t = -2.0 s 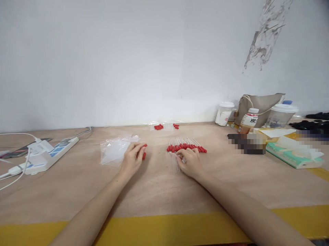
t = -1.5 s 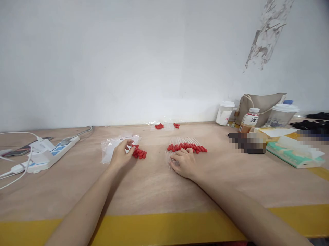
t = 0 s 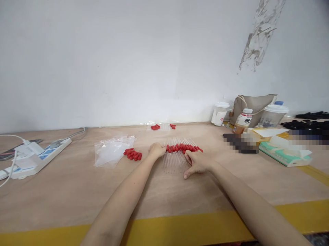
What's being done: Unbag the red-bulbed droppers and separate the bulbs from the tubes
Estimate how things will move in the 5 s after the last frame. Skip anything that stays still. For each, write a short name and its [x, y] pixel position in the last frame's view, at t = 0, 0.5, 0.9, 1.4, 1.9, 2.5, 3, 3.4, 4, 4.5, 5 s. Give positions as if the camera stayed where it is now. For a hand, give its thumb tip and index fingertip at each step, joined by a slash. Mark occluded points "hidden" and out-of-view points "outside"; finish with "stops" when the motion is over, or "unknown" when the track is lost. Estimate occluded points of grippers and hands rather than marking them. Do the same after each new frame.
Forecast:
red rubber bulb: [160, 151] [155, 153] [156, 160] [157, 162] [158, 167] [157, 168] [118, 148] [124, 155] hidden hidden hidden
clear dropper tube: hidden [160, 144] [167, 156] [165, 161] [165, 166] [165, 167] [173, 150] [170, 158] hidden hidden hidden
red rubber bulb: hidden [163, 149] [163, 149] [163, 149] [163, 149] [163, 149] [163, 149] [163, 149] [163, 149] [160, 146] [157, 143]
left hand: [166, 147]/[163, 152] [154, 155]/[153, 159] [154, 162]/[152, 165] [159, 164]/[160, 159] [158, 166]/[155, 171] [153, 166]/[153, 170] [118, 152]/[119, 148] [125, 155]/[121, 153] [140, 151]/[140, 151] [164, 146]/[162, 149] [155, 145]/[155, 146]
right hand: [186, 179]/[189, 162] [177, 174]/[186, 163] [174, 161]/[175, 148] [169, 162]/[168, 162] [171, 166]/[170, 167] [174, 164]/[173, 166] [177, 151]/[175, 151] [172, 157]/[170, 156] [170, 159]/[169, 156] [184, 152]/[182, 153] [182, 152]/[181, 147]

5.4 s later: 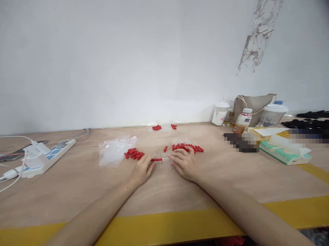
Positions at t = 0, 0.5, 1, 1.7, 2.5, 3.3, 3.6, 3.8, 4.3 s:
red rubber bulb: [157, 160] [160, 166] [160, 168] [121, 143] [125, 156] stops
clear dropper tube: [167, 159] [167, 166] [167, 167] [177, 151] [173, 160] hidden hidden hidden hidden
red rubber bulb: [166, 149] [166, 149] [166, 149] [166, 149] [166, 149] [166, 149] [163, 146] [161, 143] [161, 162]
clear dropper tube: hidden [168, 142] [168, 142] [168, 142] [168, 142] [167, 139] [167, 139] [167, 138] [170, 162]
left hand: [154, 163]/[157, 161] [159, 166]/[160, 166] [157, 167]/[160, 170] [121, 148]/[122, 143] [123, 152]/[123, 152] [164, 148]/[160, 150] [167, 148]/[164, 149] [160, 148]/[159, 149] [160, 163]/[160, 163]
right hand: [172, 163]/[168, 156] [170, 165]/[168, 166] [172, 167]/[170, 168] [180, 153]/[177, 153] [170, 163]/[174, 161] [185, 150]/[183, 152] [186, 151]/[184, 152] [184, 151]/[183, 146] [174, 163]/[170, 161]

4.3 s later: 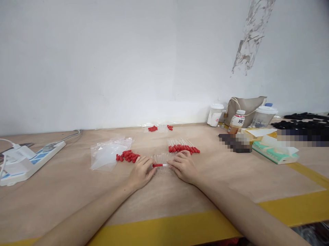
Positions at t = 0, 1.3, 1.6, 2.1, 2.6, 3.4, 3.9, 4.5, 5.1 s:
red rubber bulb: [157, 165] [118, 144] [116, 150] [115, 156] hidden hidden hidden hidden hidden
clear dropper tube: [166, 165] [175, 155] [172, 160] hidden hidden hidden hidden hidden hidden
red rubber bulb: hidden hidden hidden hidden hidden [167, 145] [156, 164] [157, 169] [149, 165]
clear dropper tube: hidden hidden hidden hidden hidden [171, 137] [166, 164] [164, 168] [176, 148]
left hand: [156, 166]/[156, 166] [118, 149]/[120, 144] [118, 152]/[114, 150] [117, 151]/[116, 153] [158, 152]/[155, 153] [165, 147]/[163, 152] [152, 167]/[152, 166] [157, 168]/[154, 170] [147, 165]/[150, 165]
right hand: [170, 166]/[167, 163] [177, 156]/[176, 156] [172, 160]/[172, 160] [178, 153]/[179, 156] [188, 149]/[187, 151] [187, 147]/[187, 145] [169, 166]/[166, 162] [168, 167]/[168, 169] [181, 152]/[178, 153]

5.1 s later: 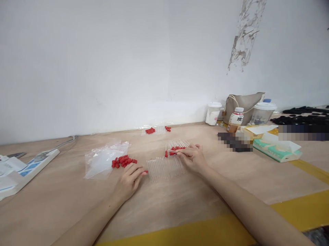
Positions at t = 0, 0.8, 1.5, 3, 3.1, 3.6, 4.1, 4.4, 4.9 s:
red rubber bulb: [146, 172] [113, 155] [114, 163] hidden hidden hidden hidden hidden hidden
clear dropper tube: [174, 152] [176, 162] [179, 165] hidden hidden hidden hidden hidden hidden
red rubber bulb: [166, 154] [166, 154] [166, 154] [150, 158] [149, 166] [151, 169] [153, 176] [150, 175] [114, 150]
clear dropper tube: [167, 146] [167, 146] [167, 146] [156, 145] [160, 160] [161, 169] [162, 175] [164, 172] [168, 158]
left hand: [144, 171]/[147, 171] [113, 158]/[110, 153] [116, 158]/[115, 159] [148, 161]/[148, 164] [146, 169]/[147, 170] [149, 173]/[151, 168] [151, 176]/[154, 178] [144, 175]/[150, 177] [113, 154]/[115, 149]
right hand: [178, 155]/[176, 156] [178, 162]/[179, 164] [182, 158]/[182, 163] [181, 158]/[181, 164] [181, 155]/[180, 159] [166, 170]/[163, 168] [168, 173]/[168, 176] [173, 168]/[172, 171] [170, 159]/[168, 159]

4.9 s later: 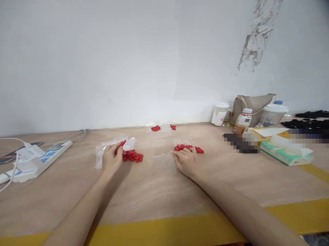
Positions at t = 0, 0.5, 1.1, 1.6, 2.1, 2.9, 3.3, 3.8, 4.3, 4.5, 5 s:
red rubber bulb: [123, 143] [124, 149] [124, 155] hidden hidden hidden hidden hidden hidden hidden hidden
clear dropper tube: [174, 154] [170, 163] hidden hidden hidden hidden hidden hidden hidden hidden hidden
red rubber bulb: hidden hidden hidden [197, 149] [187, 154] [169, 166] [168, 168] [196, 151] [189, 155] [187, 158] [187, 158]
clear dropper tube: hidden hidden hidden hidden hidden [161, 166] [161, 168] [145, 158] [149, 165] hidden hidden
left hand: [122, 147]/[123, 142] [125, 149]/[122, 149] [125, 151]/[125, 153] [146, 160]/[141, 156] [160, 174]/[161, 155] [157, 167]/[160, 165] [153, 167]/[156, 168] [142, 159]/[147, 155] [153, 173]/[154, 166] [151, 180]/[154, 164] [146, 174]/[150, 164]
right hand: [175, 155]/[174, 155] [167, 167]/[172, 163] [174, 158]/[176, 157] [191, 146]/[191, 146] [186, 145]/[185, 144] [168, 168]/[167, 165] [170, 168]/[172, 170] [194, 153]/[191, 153] [187, 157]/[193, 158] [190, 150]/[194, 153] [193, 147]/[194, 146]

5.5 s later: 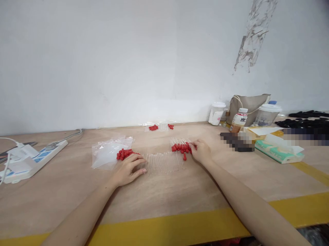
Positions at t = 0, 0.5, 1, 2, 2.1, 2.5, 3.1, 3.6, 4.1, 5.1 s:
red rubber bulb: [194, 146] [167, 159] [165, 168] [193, 151] [193, 151] [188, 157] stops
clear dropper tube: hidden [158, 158] [159, 168] [143, 153] [143, 155] [144, 162] hidden hidden hidden hidden
red rubber bulb: hidden hidden hidden hidden hidden hidden [193, 148] [184, 143] [164, 165] [191, 150]
clear dropper tube: hidden hidden hidden hidden hidden hidden hidden [176, 138] [157, 166] [139, 151]
left hand: [144, 169]/[148, 162] [152, 162]/[156, 155] [155, 169]/[156, 169] [139, 158]/[143, 155] [140, 158]/[143, 158] [146, 163]/[147, 163] [144, 168]/[145, 157] [145, 164]/[146, 151] [155, 166]/[157, 164] [135, 157]/[139, 154]
right hand: [191, 144]/[190, 146] [173, 157]/[170, 158] [166, 170]/[165, 168] [191, 153]/[188, 152] [191, 154]/[190, 153] [187, 155]/[188, 156] [188, 146]/[188, 146] [185, 145]/[183, 145] [167, 168]/[164, 164] [185, 149]/[183, 149]

